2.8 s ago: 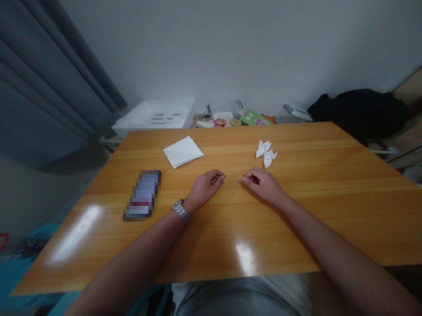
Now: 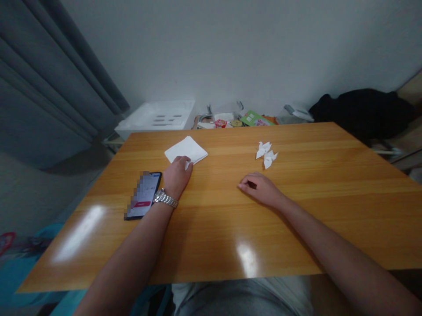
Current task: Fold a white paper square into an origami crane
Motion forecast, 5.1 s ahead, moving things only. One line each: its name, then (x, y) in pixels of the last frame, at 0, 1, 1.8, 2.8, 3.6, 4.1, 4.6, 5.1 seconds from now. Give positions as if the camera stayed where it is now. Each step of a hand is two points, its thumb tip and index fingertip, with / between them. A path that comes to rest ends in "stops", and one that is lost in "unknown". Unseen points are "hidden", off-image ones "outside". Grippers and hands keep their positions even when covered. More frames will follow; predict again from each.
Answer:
white paper sheet with perforated edge: (187, 150) (213, 158) (234, 178) (230, 182) (233, 187) stops
left hand: (192, 163)/(190, 162) (211, 167)/(208, 170) (234, 199)/(231, 199) (229, 188)/(225, 172) (233, 192)/(230, 175) (231, 189)/(230, 173) (231, 189)/(230, 173) (228, 188)/(224, 171)
right hand: (240, 186)/(243, 190) (241, 184)/(243, 188) (250, 173)/(249, 174) (238, 190)/(235, 178) (233, 190)/(231, 173) (233, 190)/(231, 173) (239, 185)/(240, 169) (240, 185)/(241, 168)

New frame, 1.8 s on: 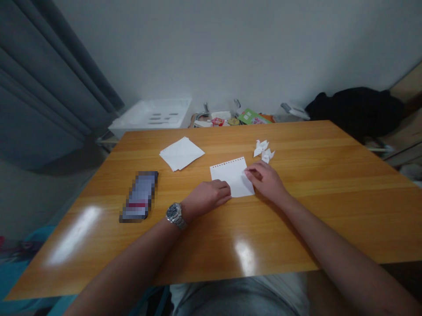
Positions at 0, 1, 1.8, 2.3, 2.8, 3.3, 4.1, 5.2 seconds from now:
white paper sheet with perforated edge: (231, 177) (227, 181) (231, 186) stops
left hand: (232, 198)/(228, 198) (227, 187)/(223, 171) (231, 191)/(227, 174) (228, 188)/(227, 172) (229, 188)/(227, 172) (226, 187)/(222, 170) (230, 192)/(229, 175) (232, 209)/(231, 179)
right hand: (248, 172)/(246, 173) (235, 188)/(232, 177) (231, 189)/(228, 171) (230, 189)/(229, 172) (236, 184)/(237, 168) (237, 184)/(239, 167) (237, 184)/(239, 167) (243, 184)/(236, 172)

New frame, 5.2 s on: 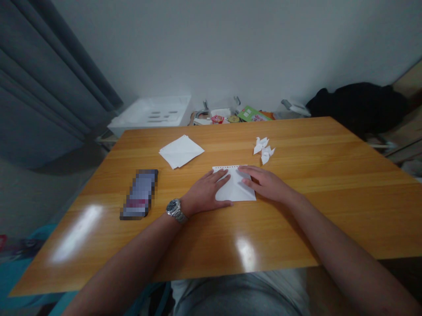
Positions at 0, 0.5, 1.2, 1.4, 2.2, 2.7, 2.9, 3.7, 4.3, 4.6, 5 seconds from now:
left hand: (232, 206)/(231, 176) (232, 200)/(231, 179) (232, 200)/(231, 180) (232, 199)/(232, 179) (227, 183)/(227, 171) (226, 181)/(222, 171) (226, 182)/(223, 172) (223, 177)/(223, 172) (227, 178)/(226, 174) stops
right hand: (243, 181)/(236, 170) (242, 203)/(236, 179) (243, 187)/(240, 187) (242, 186)/(242, 186) (242, 178)/(243, 172) (240, 179)/(238, 171) (240, 179)/(237, 171) (241, 177)/(240, 171) (240, 180)/(239, 178) stops

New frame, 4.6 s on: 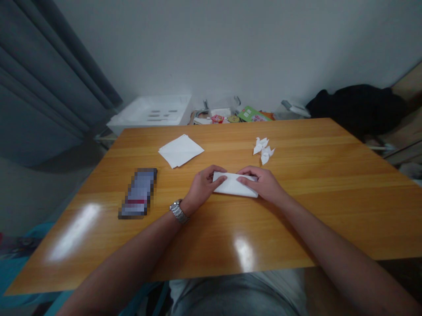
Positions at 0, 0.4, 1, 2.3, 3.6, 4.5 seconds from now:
left hand: (225, 177)/(225, 173) (226, 177)/(225, 172) (225, 176)/(226, 172) (226, 176)/(226, 172) (228, 181)/(231, 180) (226, 174)/(226, 176)
right hand: (239, 179)/(238, 176) (239, 178)/(238, 176) (240, 178)/(239, 176) (241, 177)/(240, 174) (238, 184)/(236, 185) (243, 173)/(242, 177)

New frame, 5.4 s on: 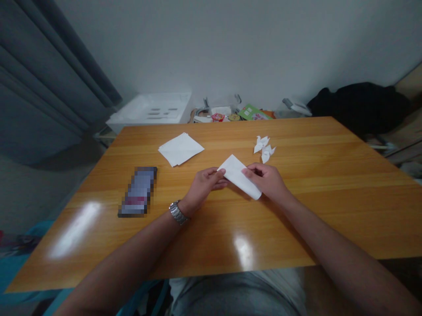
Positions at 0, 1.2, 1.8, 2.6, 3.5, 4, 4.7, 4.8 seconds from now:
left hand: (227, 171)/(228, 176) (222, 167)/(228, 175) (231, 176)/(232, 182) (234, 179)/(234, 185) (237, 182)/(236, 188) (234, 182)/(231, 189) (237, 185)/(235, 191) (237, 185)/(234, 191)

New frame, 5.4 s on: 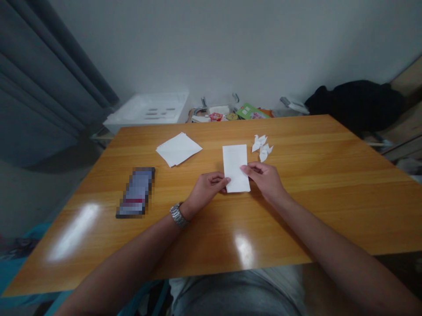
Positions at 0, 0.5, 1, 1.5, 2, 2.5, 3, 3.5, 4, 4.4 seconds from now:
white paper sheet with perforated edge: (236, 169) (238, 168) (237, 169) (234, 189) (231, 177) stops
left hand: (233, 180)/(231, 184) (235, 185)/(231, 190) (235, 185)/(231, 193) (223, 174)/(223, 164) (215, 169)/(217, 165) (218, 170)/(220, 168) (218, 172)/(221, 169) (232, 196)/(239, 182) (235, 200)/(240, 183) (234, 200)/(239, 182)
right hand: (242, 167)/(242, 170) (243, 166)/(243, 169) (242, 167)/(242, 170) (234, 182)/(234, 186) (241, 171)/(242, 173) (241, 172)/(241, 175) (241, 171)/(242, 175) (242, 170)/(244, 174) (242, 169)/(243, 173) (239, 173)/(238, 160)

